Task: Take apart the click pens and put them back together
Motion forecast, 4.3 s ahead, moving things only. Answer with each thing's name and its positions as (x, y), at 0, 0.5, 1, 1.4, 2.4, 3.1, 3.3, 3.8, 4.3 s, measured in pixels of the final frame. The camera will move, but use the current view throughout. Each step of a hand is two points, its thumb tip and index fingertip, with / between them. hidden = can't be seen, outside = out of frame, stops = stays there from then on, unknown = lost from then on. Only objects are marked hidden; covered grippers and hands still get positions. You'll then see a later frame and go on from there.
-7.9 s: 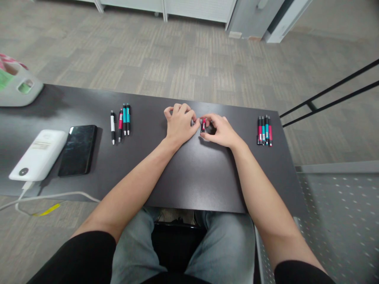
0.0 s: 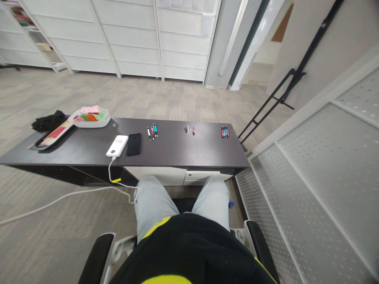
red pen barrel: (194, 131) (194, 131) (194, 131) (194, 131) (195, 128) (197, 123) (196, 122) (192, 125) (193, 124)

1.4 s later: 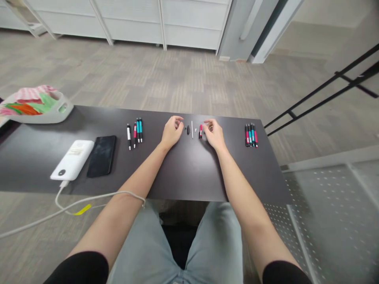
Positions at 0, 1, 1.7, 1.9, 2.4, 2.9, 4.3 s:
red pen barrel: (201, 131) (204, 127) (207, 120) (205, 119) (199, 123) (200, 123) (210, 117)
white ink refill: (192, 129) (192, 129) (192, 129) (192, 129) (192, 129) (192, 129) (202, 127)
small white click mechanism piece: (196, 129) hidden (195, 121) (194, 119) (194, 121) hidden hidden
left hand: (180, 124)/(183, 121) (196, 130)/(198, 128) (192, 122)/(193, 122) (192, 120)/(191, 120) (193, 121)/(193, 120) (190, 118)/(191, 118) (193, 127)/(192, 129)
right hand: (202, 124)/(204, 123) (203, 131)/(201, 126) (203, 119)/(206, 120) (203, 119)/(205, 117) (196, 126)/(196, 123) (196, 125)/(197, 123) (209, 112)/(210, 112)

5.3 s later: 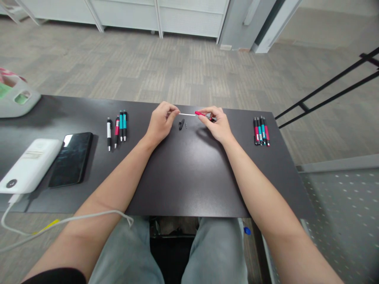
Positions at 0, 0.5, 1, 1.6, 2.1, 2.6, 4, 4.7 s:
red pen barrel: (203, 115) (203, 116) (199, 121) (192, 124) (192, 123) (192, 124) (198, 118) (197, 123)
white ink refill: (187, 114) (187, 114) (186, 118) (184, 111) (185, 112) (186, 113) (193, 105) (185, 113)
small metal pen spring: (186, 125) (186, 125) (186, 125) (186, 125) (186, 125) (186, 125) (187, 113) (179, 105)
left hand: (180, 109)/(177, 114) (179, 109)/(179, 113) (187, 117)/(186, 109) (188, 108)/(185, 111) (188, 108)/(183, 112) (190, 111)/(186, 113) (186, 114)/(185, 113) (180, 104)/(177, 102)
right hand: (197, 116)/(196, 114) (196, 118)/(195, 116) (192, 124)/(191, 121) (185, 127)/(187, 122) (185, 125)/(188, 122) (184, 126)/(188, 122) (193, 117)/(194, 115) (186, 124)/(189, 123)

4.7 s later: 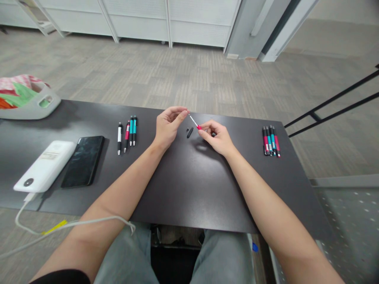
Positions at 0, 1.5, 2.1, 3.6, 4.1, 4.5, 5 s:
red pen barrel: (204, 130) (209, 123) (208, 126) stops
white ink refill: (194, 121) (205, 111) (195, 118) hidden hidden hidden hidden
black pen grip section: (190, 133) (192, 117) (182, 109) (196, 121) stops
small metal pen spring: (188, 113) (203, 104) (190, 114) hidden hidden hidden hidden
left hand: (190, 112)/(186, 110) (194, 121)/(192, 121) (180, 105)/(176, 108) (195, 117)/(190, 116) stops
right hand: (194, 131)/(197, 130) (204, 122)/(206, 120) (199, 126)/(201, 126) (201, 124)/(200, 127) (199, 125)/(201, 127) (202, 121)/(201, 131) (199, 126)/(201, 127)

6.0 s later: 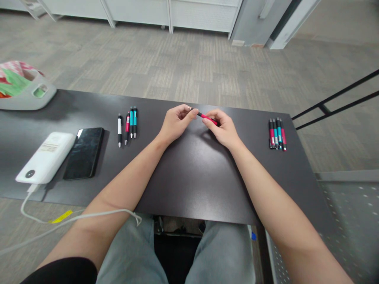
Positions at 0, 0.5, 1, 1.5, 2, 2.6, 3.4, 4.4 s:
black pen grip section: (198, 114) (199, 113) (201, 109) (203, 106) (198, 109) (195, 113) stops
silver pen tip cone: (181, 133) (181, 133) (181, 133) (183, 133) (186, 120) (185, 107) (189, 112) (191, 113)
left hand: (202, 110)/(195, 117) (205, 110)/(198, 116) (196, 110)/(189, 114) (186, 138)/(182, 131) (189, 121)/(182, 121) (191, 107)/(183, 104) (197, 114)/(186, 112) (195, 111)/(188, 114)
right hand: (200, 119)/(205, 119) (204, 117)/(203, 122) (207, 113)/(205, 119) (209, 111)/(207, 117) (205, 113)/(205, 120) (200, 119)/(202, 120) stops

